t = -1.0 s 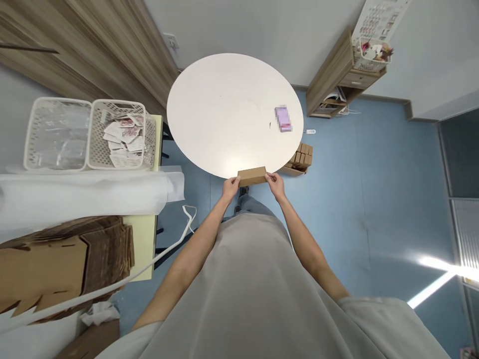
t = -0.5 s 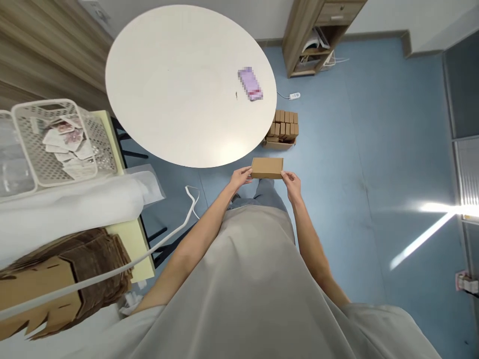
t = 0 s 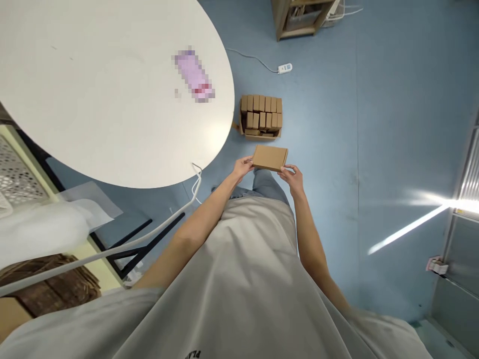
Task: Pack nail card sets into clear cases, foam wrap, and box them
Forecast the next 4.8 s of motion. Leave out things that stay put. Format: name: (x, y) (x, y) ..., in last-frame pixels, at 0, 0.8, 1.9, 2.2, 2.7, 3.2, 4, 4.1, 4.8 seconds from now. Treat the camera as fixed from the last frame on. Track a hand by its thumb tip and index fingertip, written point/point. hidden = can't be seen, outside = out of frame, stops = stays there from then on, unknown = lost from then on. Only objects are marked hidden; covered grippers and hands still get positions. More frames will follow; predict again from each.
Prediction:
small brown cardboard box: (269, 158) (271, 112) (261, 113) (255, 114) (253, 117) (253, 119) (253, 119) (253, 119) hidden
pair of small brown cardboard boxes: (253, 120) (253, 120) (242, 118) (242, 119) (243, 118) (244, 117) (244, 117) hidden hidden
left hand: (255, 161)/(255, 157) (253, 128)/(248, 122) (248, 124)/(237, 119) (248, 125)/(236, 119) (248, 126)/(237, 120) (257, 140)/(250, 137) (203, 132)/(200, 123) (179, 140)/(176, 130) outside
right hand: (280, 167)/(284, 167) (275, 125)/(280, 128) (262, 128)/(265, 130) (255, 126)/(257, 127) (253, 127)/(253, 128) (267, 138)/(266, 139) (238, 133)/(241, 134) (219, 142)/(225, 140) (26, 202)/(52, 189)

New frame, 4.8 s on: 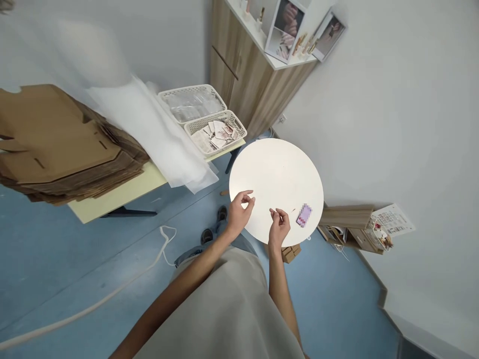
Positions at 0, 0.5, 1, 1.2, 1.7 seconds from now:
nail card: hidden hidden (227, 133) (226, 134) (238, 134)
left hand: (253, 198)/(253, 192) (219, 150)/(220, 146) (210, 133)/(211, 130) (205, 130)/(207, 126) (207, 136)/(209, 135)
right hand: (278, 211)/(276, 210) (243, 142)/(240, 144) (231, 138)/(231, 142) (231, 137)/(232, 140) (237, 133)/(236, 137)

